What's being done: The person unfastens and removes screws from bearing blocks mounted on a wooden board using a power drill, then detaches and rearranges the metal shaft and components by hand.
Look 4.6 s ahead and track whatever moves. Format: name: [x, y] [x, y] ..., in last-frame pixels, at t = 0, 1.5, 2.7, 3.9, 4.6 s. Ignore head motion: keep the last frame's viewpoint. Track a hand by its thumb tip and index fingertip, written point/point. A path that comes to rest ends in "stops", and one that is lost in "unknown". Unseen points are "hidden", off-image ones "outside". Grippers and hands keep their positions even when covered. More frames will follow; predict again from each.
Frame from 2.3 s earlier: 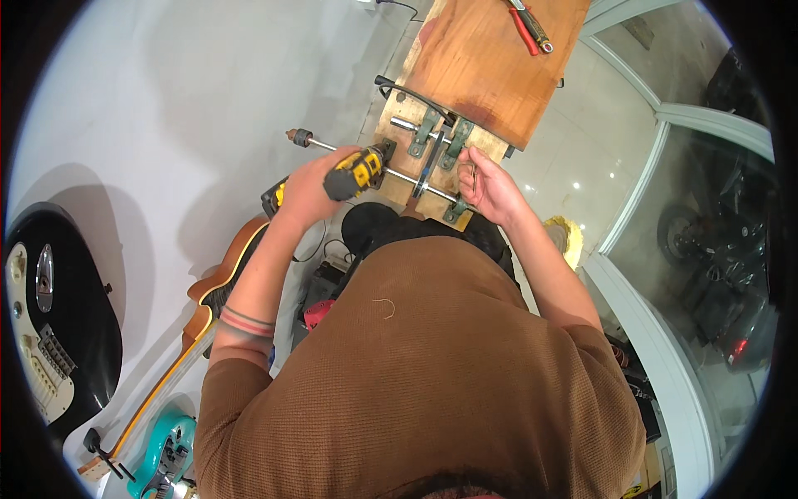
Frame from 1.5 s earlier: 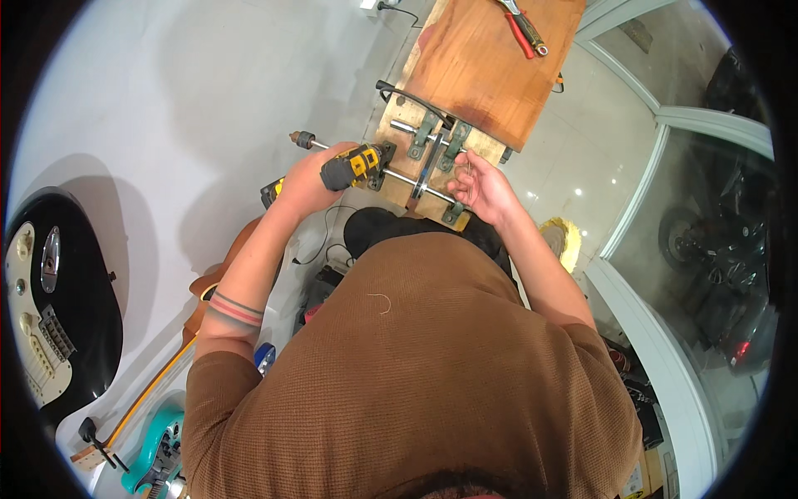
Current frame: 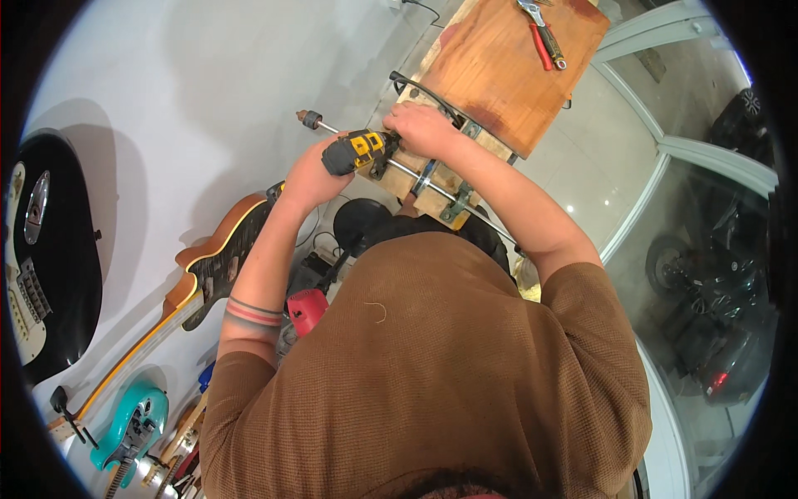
yellow and black cordless drill: [355, 152] [342, 213] [349, 218] stops
left hand: [349, 170]/[354, 140] [347, 227]/[344, 193] [346, 227]/[350, 192] [353, 231]/[349, 192] [354, 234]/[349, 193]
right hand: [404, 132]/[394, 127] [402, 141]/[395, 137] [412, 107]/[410, 109] [379, 162]/[400, 151] [382, 161]/[402, 149]

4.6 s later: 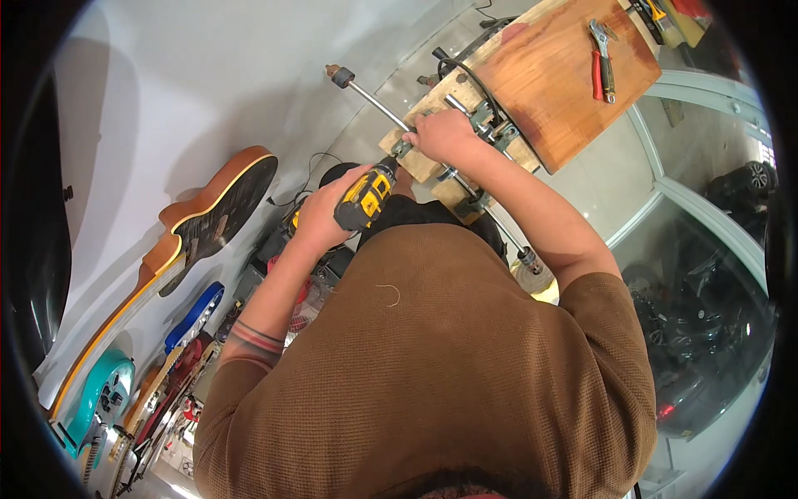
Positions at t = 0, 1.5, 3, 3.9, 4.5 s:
yellow and black cordless drill: [363, 200] [361, 197] [354, 196] [303, 224] [368, 310]
left hand: [367, 211]/[370, 166] [362, 209]/[368, 168] [358, 213]/[359, 167] [325, 237]/[307, 203] [387, 317]/[382, 301]
right hand: [405, 137]/[428, 129] [404, 136]/[426, 128] [406, 163]/[407, 152] [440, 148]/[439, 157] [523, 227]/[517, 235]

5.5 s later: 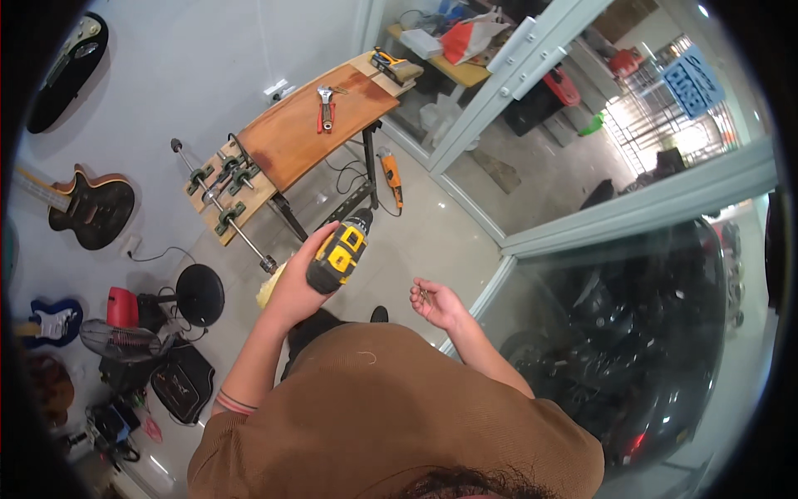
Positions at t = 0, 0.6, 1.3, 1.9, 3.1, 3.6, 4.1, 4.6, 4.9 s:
yellow and black cordless drill: [339, 253] [326, 179] [309, 155] [310, 147] [306, 156] [312, 154] [312, 149] [307, 142] [301, 138]
handful of screws: [425, 297] [421, 214] [354, 110] [362, 104] [343, 107] [344, 111] [346, 108] [347, 104] [348, 101]
left hand: [346, 281]/[337, 228] [315, 198]/[312, 152] [301, 164]/[291, 133] [304, 153]/[295, 126] [297, 165]/[288, 137] [302, 164]/[293, 137] [323, 161]/[295, 136] [316, 150]/[296, 126] [320, 133]/[304, 117]
right hand: [421, 281]/[414, 280] [410, 203]/[405, 205] [354, 109]/[352, 106] [358, 107]/[354, 108] [344, 111]/[345, 100] [347, 116]/[349, 108] [346, 108]/[347, 112] [348, 112]/[345, 112] [338, 93]/[340, 96]

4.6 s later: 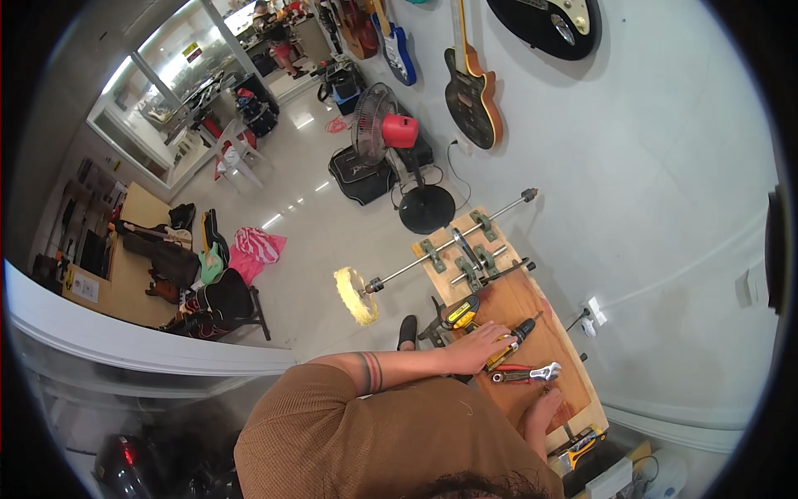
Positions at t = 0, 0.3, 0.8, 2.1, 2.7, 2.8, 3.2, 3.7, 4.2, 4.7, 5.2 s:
left hand: [484, 355]/[515, 337] [497, 362]/[519, 347] [519, 387]/[529, 383] [368, 385]/[382, 373] [397, 377]/[408, 367] [403, 376]/[412, 366] [416, 380]/[424, 369] [417, 382]/[427, 371] [397, 386]/[412, 376] [393, 384]/[413, 376] [476, 341]/[496, 329]
right hand: [543, 395]/[545, 392] [562, 388]/[558, 389] [518, 375]/[505, 374] [431, 426]/[426, 431] [437, 399]/[429, 396] [438, 394]/[429, 392] [434, 383]/[427, 381] [436, 392]/[430, 388] [424, 420]/[423, 414] [402, 460]/[404, 454] [533, 355]/[543, 371]

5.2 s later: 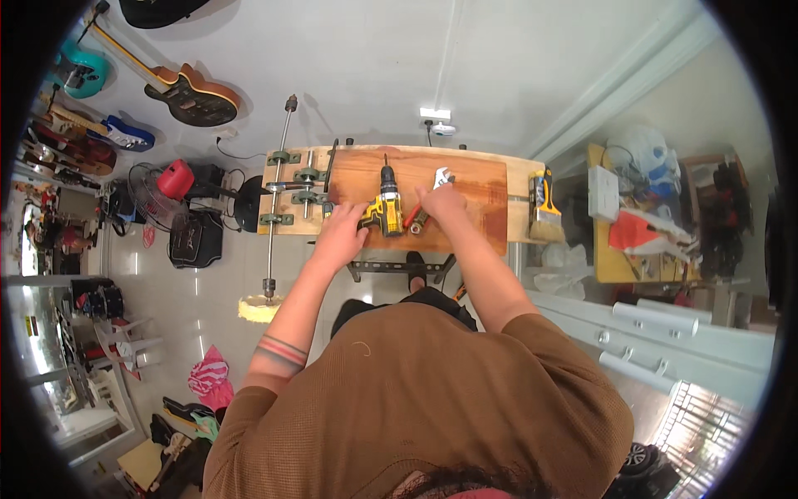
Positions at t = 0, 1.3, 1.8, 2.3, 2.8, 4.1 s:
yellow and black cordless drill: [385, 212] [377, 218] [388, 215] [499, 204] [537, 231] [499, 221]
adjustable wrench and red-handled pliers: [426, 202] [509, 186] stops
left hand: [366, 230]/[367, 205] [362, 238]/[363, 211] [377, 236]/[375, 205] [483, 231]/[490, 196] [343, 255]/[333, 263] [353, 247]/[356, 249]
right hand: [421, 187]/[445, 188] [506, 194]/[516, 193] [509, 198]/[521, 186] [495, 202]/[507, 199] [538, 218]/[540, 216] [501, 206]/[502, 202]

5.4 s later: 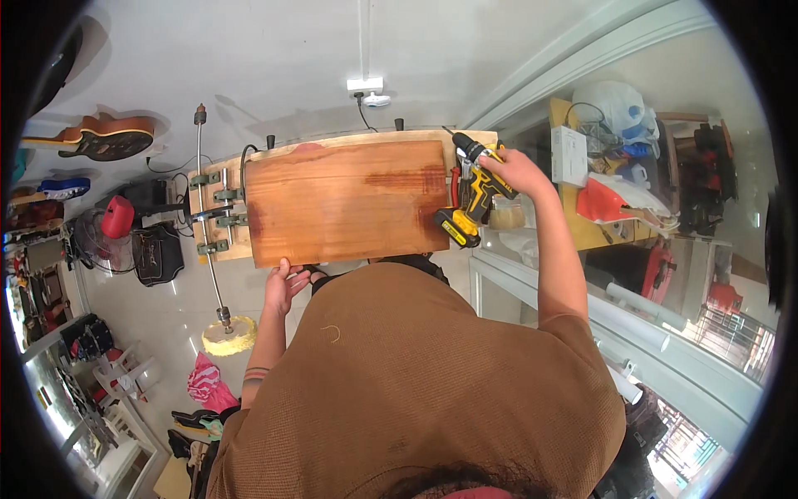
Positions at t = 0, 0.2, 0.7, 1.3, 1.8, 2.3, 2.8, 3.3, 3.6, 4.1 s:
yellow and black cordless drill: [484, 178] [487, 178] [450, 180] [424, 192] [392, 216] [406, 196] stops
metal shaft assembly with bearing blocks and buffing wheel: [203, 216] [203, 216] [203, 216] [203, 216] [216, 209] [214, 211] [213, 206] [197, 220] [193, 218] [258, 205]
left hand: [283, 256]/[292, 262] [282, 256]/[293, 262] [285, 257]/[294, 262] [302, 286]/[300, 285] [233, 250]/[238, 256] [230, 255]/[236, 259] [221, 254]/[227, 257] [208, 267]/[214, 272] [207, 267]/[214, 270] [263, 257]/[268, 258]
right hand: [481, 160]/[493, 168] [478, 155]/[498, 162] [451, 152]/[451, 166] [434, 170]/[437, 174] [385, 171]/[382, 152] [264, 220]/[261, 204] [254, 225]/[253, 213] [238, 240]/[236, 229] [239, 238]/[236, 227] [310, 218]/[311, 206]

